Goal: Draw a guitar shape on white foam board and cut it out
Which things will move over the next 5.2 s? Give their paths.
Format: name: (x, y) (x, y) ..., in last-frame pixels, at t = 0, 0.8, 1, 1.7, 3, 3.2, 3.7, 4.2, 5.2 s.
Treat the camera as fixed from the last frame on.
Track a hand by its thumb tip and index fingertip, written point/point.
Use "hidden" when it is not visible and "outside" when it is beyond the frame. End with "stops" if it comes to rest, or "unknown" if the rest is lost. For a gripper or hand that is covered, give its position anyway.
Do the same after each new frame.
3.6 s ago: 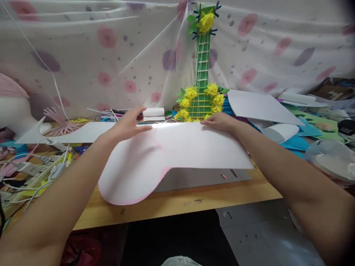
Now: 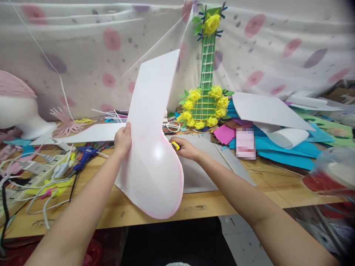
white foam board with pink guitar outline: (150, 142) (150, 143) (151, 144) (147, 147) (149, 143) (148, 145) (143, 140) (143, 141) (123, 123)
yellow and black utility knife: (175, 146) (174, 145) (173, 147) (181, 139) (175, 136) (172, 140) (189, 140) (174, 139) (190, 152)
left hand: (128, 123)/(127, 135) (129, 123)/(129, 136) (130, 124)/(130, 136) (129, 124)/(132, 136) (127, 125)/(125, 136) (130, 125)/(127, 134) (119, 122)/(117, 131) (120, 123)/(118, 132) (95, 128)/(103, 130)
right hand: (169, 149)/(172, 148) (167, 148)/(172, 148) (166, 150)/(171, 150) (173, 144)/(177, 139) (167, 139)/(168, 141) (169, 143)/(168, 143) (181, 142)/(183, 145) (169, 143)/(166, 145) (177, 146)/(178, 145)

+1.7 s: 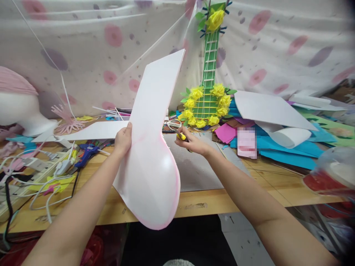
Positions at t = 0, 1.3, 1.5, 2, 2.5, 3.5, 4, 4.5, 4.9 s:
white foam board with pink guitar outline: (148, 145) (150, 141) (149, 143) (144, 139) (145, 139) (124, 121) (157, 150) (179, 166) (188, 164)
yellow and black utility knife: (183, 137) (177, 134) (173, 139) (190, 139) (175, 137) (191, 150) (215, 142) (224, 141) (230, 141)
left hand: (131, 122)/(133, 134) (128, 123)/(126, 133) (131, 123)/(128, 132) (121, 120)/(118, 129) (122, 120)/(120, 129) (96, 126)/(104, 128) (99, 133)/(87, 130) (150, 158)/(149, 147) (165, 172)/(162, 154)
right hand: (175, 143)/(179, 137) (169, 138)/(169, 139) (171, 142)/(169, 141) (182, 140)/(184, 144) (171, 141)/(167, 143) (179, 145)/(180, 144) (203, 138)/(203, 136) unknown

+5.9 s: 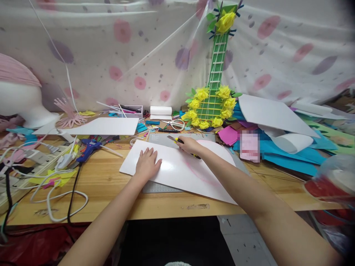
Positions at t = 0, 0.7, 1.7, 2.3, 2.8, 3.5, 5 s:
white foam board with pink guitar outline: (182, 167) (194, 180) (210, 187) (202, 180) stops
yellow and black utility knife: (184, 146) (185, 154) (185, 145) (170, 133) (164, 134) (164, 133) (170, 141)
left hand: (161, 159)/(158, 152) (160, 155)/(154, 146) (173, 152)/(166, 144) (167, 151)/(159, 143) stops
right hand: (177, 144)/(178, 145) (177, 157)/(177, 148) (178, 141)/(178, 134) (165, 135)/(162, 128) (163, 138)/(158, 133) (162, 137)/(157, 134) (168, 143)/(160, 136)

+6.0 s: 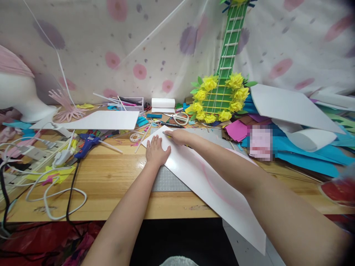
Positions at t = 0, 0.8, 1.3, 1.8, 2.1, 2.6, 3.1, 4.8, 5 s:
white foam board with pink guitar outline: (207, 181) (206, 180) (206, 180) (207, 179) (207, 179) (207, 177) (195, 167) hidden (188, 163)
yellow and black utility knife: (175, 138) (179, 142) (181, 142) (186, 146) (189, 148) (195, 151) (185, 146) stops
right hand: (172, 141)/(165, 132) (175, 142)/(168, 134) (176, 143)/(171, 137) (181, 146)/(175, 140) (184, 147)/(177, 141) (188, 150)/(181, 144) (180, 146)/(173, 140) (182, 147)/(172, 142) (184, 147)/(173, 143)

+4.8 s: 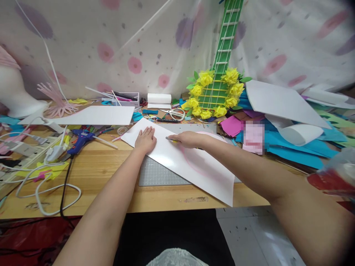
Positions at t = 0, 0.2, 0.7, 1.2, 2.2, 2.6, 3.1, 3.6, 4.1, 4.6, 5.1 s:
white foam board with pink guitar outline: hidden (183, 158) (183, 158) (182, 157) (181, 156) (182, 155) (175, 152) stops
yellow and black utility knife: (180, 142) (181, 142) (184, 146) (187, 150) (198, 169) (199, 169) (198, 165) (198, 170) (203, 173) (210, 172) (212, 169)
right hand: (178, 142)/(168, 138) (180, 142)/(169, 139) (184, 144)/(172, 140) (185, 147)/(176, 142) (189, 157)/(181, 145) (189, 158)/(181, 146) (185, 152)/(177, 145) (187, 157)/(179, 147) (188, 160)/(181, 150) (194, 163)/(184, 155) (206, 166)/(191, 160)

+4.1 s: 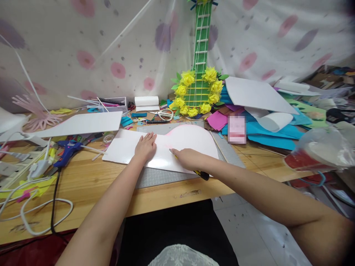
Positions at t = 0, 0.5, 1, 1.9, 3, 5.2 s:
white foam board with pink guitar outline: (168, 152) (168, 152) (168, 152) (167, 151) (167, 152) (144, 122)
yellow and black utility knife: (194, 168) (200, 166) (201, 163) (207, 164) (218, 159) (166, 147)
right hand: (179, 158)/(172, 149) (185, 160)/(176, 154) (195, 161)/(182, 157) (205, 163)/(190, 161) (225, 154)/(205, 160) (168, 148)/(162, 141)

